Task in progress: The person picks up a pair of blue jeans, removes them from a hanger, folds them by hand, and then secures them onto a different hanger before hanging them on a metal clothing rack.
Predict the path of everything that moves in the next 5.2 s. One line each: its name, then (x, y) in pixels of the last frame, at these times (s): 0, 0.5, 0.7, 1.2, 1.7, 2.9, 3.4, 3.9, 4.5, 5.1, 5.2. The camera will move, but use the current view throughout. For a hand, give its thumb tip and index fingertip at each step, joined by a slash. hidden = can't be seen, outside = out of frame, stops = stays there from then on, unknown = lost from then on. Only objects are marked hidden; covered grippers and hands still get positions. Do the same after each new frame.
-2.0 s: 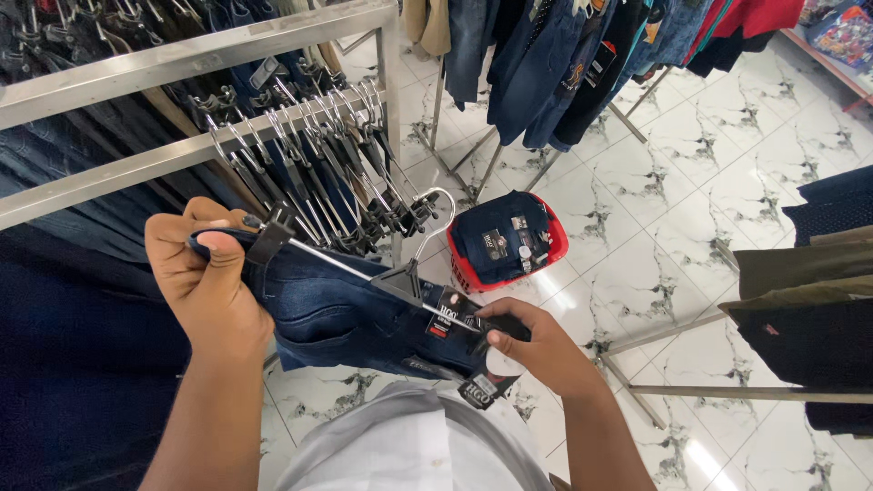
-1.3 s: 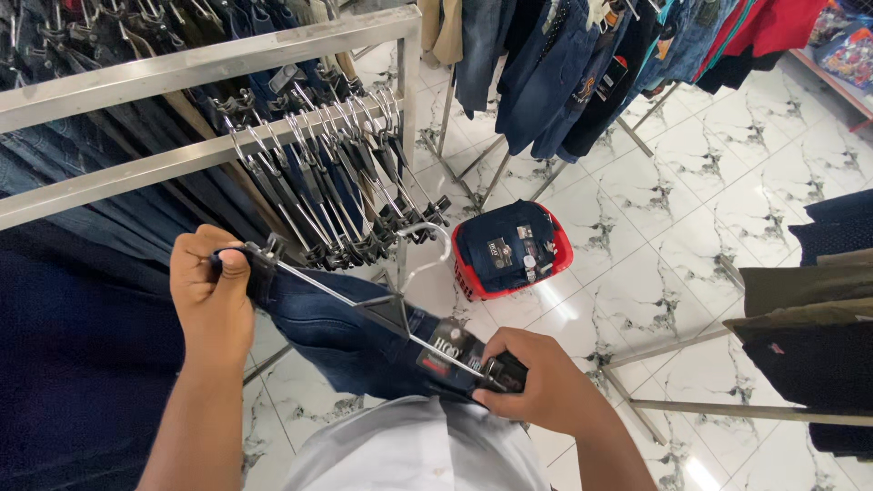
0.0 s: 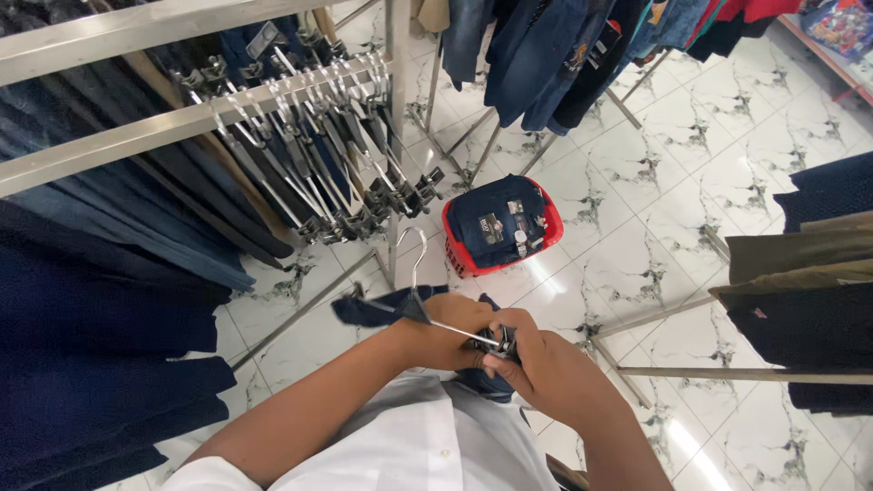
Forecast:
dark blue jeans: (416, 307) (399, 341) (395, 333) (387, 316) (380, 316) (380, 344) (390, 336) (394, 324) (485, 342) (494, 320) (503, 317)
metal clip hanger: (412, 310) (410, 331) (399, 327) (383, 318) (380, 312) (397, 311) (394, 297) (388, 290) (444, 326) (504, 268) (519, 267)
left hand: (497, 361)/(494, 335) (504, 329)/(503, 326) (498, 317)/(488, 316) (480, 305)/(473, 304) (476, 329)/(474, 311) (507, 313)/(490, 322) (497, 309)/(481, 330) (493, 315)/(477, 317) (372, 350)/(388, 305) (361, 248)/(371, 250) (366, 236)/(375, 242)
right hand: (491, 356)/(498, 335) (515, 344)/(512, 311) (507, 352)/(502, 309) (497, 344)/(490, 302) (479, 337)/(477, 310) (492, 282)/(492, 271) (520, 296)/(513, 254) (543, 287)/(537, 293) (615, 312)/(610, 310) (677, 331)/(668, 325) (693, 331)/(683, 325)

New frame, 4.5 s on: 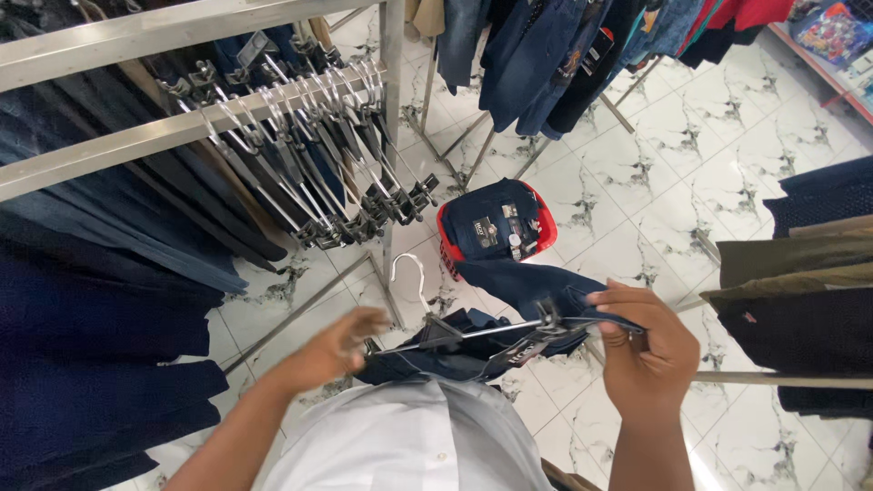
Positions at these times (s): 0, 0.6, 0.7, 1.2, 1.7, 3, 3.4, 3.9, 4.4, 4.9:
dark blue jeans: (477, 348) (487, 325) (496, 322) (572, 301) (657, 242) (617, 238) (601, 252) (605, 257) (609, 252) (602, 255)
metal clip hanger: (436, 331) (497, 272) (512, 272) (568, 246) (669, 196) (642, 195) (623, 212) (640, 213) (655, 218) (649, 222)
left hand: (365, 355)/(382, 309) (354, 252)/(364, 254) (359, 241)/(368, 246) (386, 212)/(396, 217) (516, 161)/(507, 170) (571, 185)/(577, 191) (588, 194)/(599, 204) (534, 213)/(553, 215) (530, 209)/(554, 206) (518, 214)/(537, 214)
right hand: (606, 318)/(601, 316) (667, 336)/(659, 330) (684, 336)/(674, 330) (791, 328)/(763, 315) (856, 286)/(831, 283) (695, 198)/(681, 200) (613, 210)/(601, 208) (632, 217)/(631, 224) (648, 226)/(641, 230) (642, 230)/(629, 229)

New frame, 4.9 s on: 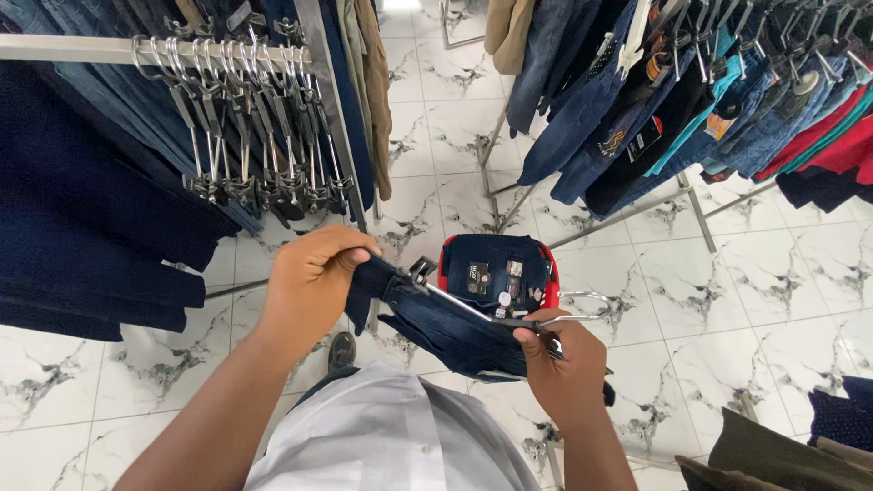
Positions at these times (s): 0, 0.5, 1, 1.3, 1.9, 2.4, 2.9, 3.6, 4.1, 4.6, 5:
dark blue jeans: (450, 334) (442, 337) (452, 349) (434, 336) (319, 333) (145, 324) (27, 377) outside outside outside outside
metal clip hanger: (518, 323) (504, 319) (458, 311) (441, 306) (279, 286) (94, 315) outside outside outside (3, 153) outside
left hand: (361, 248)/(379, 255) (351, 263)/(364, 266) (458, 326)/(461, 288) (451, 289)/(462, 288) (282, 255)/(284, 302) (90, 304)/(54, 354) outside outside outside outside outside
right hand: (522, 331)/(525, 326) (502, 328)/(512, 331) (456, 321)/(462, 318) (431, 312)/(435, 313) (435, 298)/(430, 291) (327, 310)/(328, 310) (85, 357)/(59, 329) outside outside outside outside

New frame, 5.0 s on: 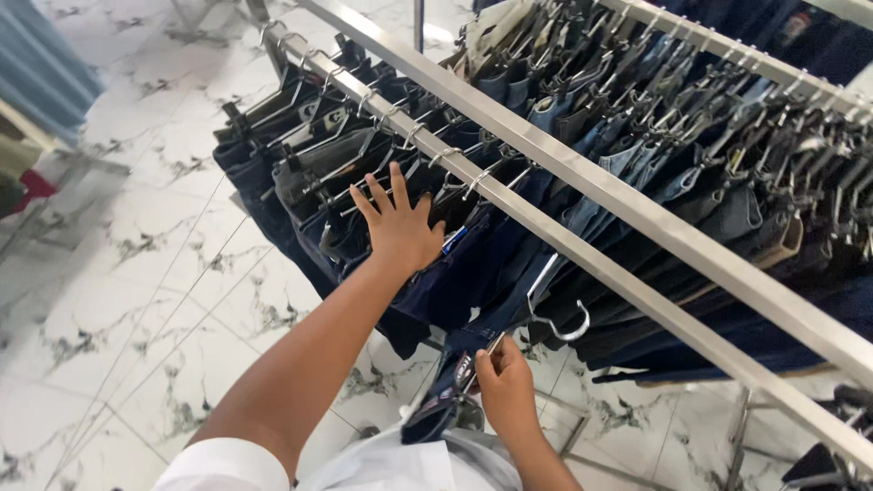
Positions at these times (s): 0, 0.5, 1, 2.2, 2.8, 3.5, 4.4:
dark blue jeans: (464, 361) (435, 341) (428, 325) (443, 317) (444, 294) (438, 297) (436, 310)
metal clip hanger: (518, 314) (499, 238) (492, 235) (487, 238) (470, 226) (463, 224) (469, 229)
left hand: (447, 222)/(427, 202) (442, 224)/(427, 195) (441, 219)/(426, 192) (486, 214)/(473, 196) (445, 193)/(433, 197) (435, 207)/(410, 186) (419, 210)/(418, 193)
right hand: (483, 351)/(484, 363) (459, 271)/(471, 286) (458, 268)/(466, 280) (497, 217)/(484, 221) (474, 195)/(474, 220) (467, 199)/(465, 212) (473, 202)/(467, 213)

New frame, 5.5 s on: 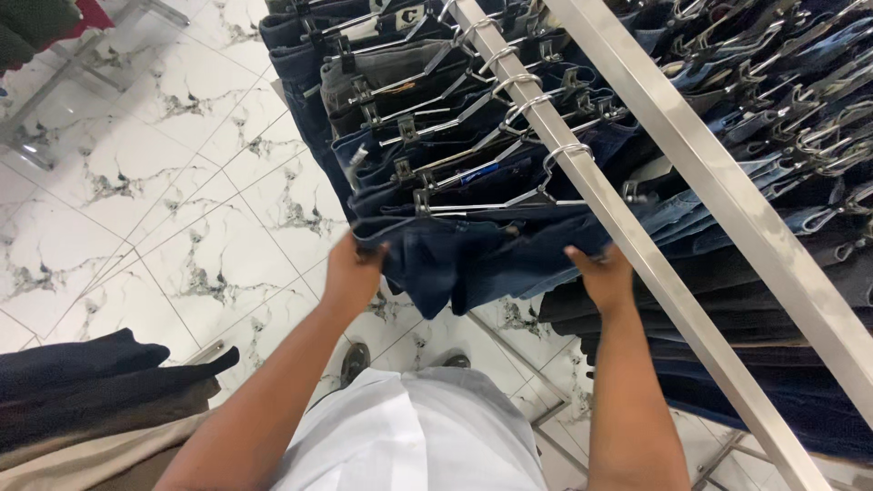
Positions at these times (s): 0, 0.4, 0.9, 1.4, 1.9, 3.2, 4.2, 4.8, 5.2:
dark blue jeans: (477, 259) (481, 263) (503, 267) (476, 253) (456, 259) (428, 282) (425, 361) (448, 389) (435, 385)
left hand: (382, 245)/(375, 228) (384, 249)/(375, 244) (378, 251)/(383, 251) (394, 267)/(392, 283) (377, 240)/(367, 232) (361, 322)/(361, 308) (373, 477)/(377, 448) (371, 486)/(374, 459) outside/(398, 469)
right hand: (569, 241)/(598, 219) (546, 283)/(562, 307) (595, 286)/(598, 297) (458, 276)/(480, 261) (470, 283)/(474, 301) (406, 370)/(418, 362) (445, 463)/(439, 448) outside/(432, 490) (481, 484)/(466, 479)

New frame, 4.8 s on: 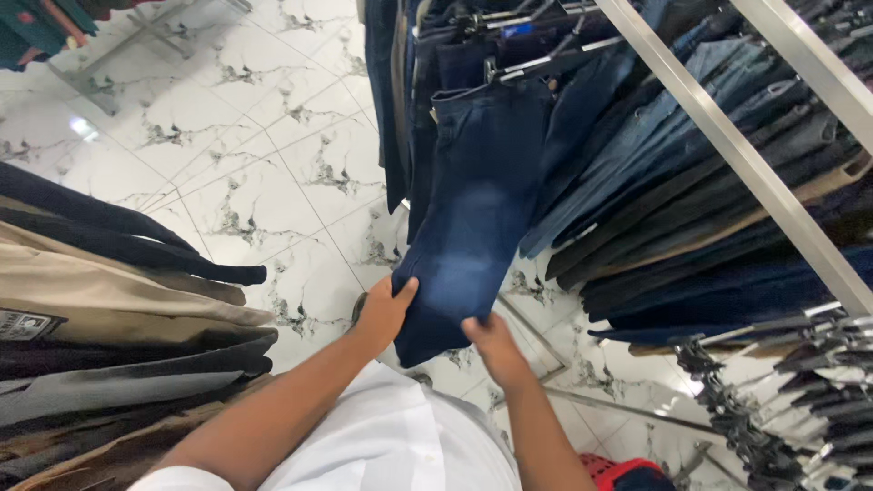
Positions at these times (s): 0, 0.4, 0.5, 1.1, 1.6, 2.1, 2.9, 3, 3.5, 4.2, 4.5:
dark blue jeans: (484, 205) (477, 187) (481, 185) (475, 189) (485, 131) (523, 115) (521, 191) (527, 192) (523, 184) (526, 188) (537, 192)
left hand: (414, 276)/(414, 275) (438, 265)/(436, 270) (452, 290)/(447, 297) (406, 257)/(410, 276) (423, 197)/(421, 200) (476, 104)/(484, 80) (507, 190)/(498, 208) (502, 194)/(499, 209) (479, 249)/(478, 240) (494, 239)/(479, 247) (487, 250)/(489, 267)
right hand: (460, 314)/(461, 305) (505, 289)/(492, 291) (495, 283)/(487, 283) (465, 280)/(461, 282) (524, 207)/(526, 206) (587, 127)/(593, 128) (553, 252)/(532, 256) (559, 253)/(544, 258) (521, 280)/(525, 281) (515, 299)/(515, 300) (557, 284)/(550, 288)

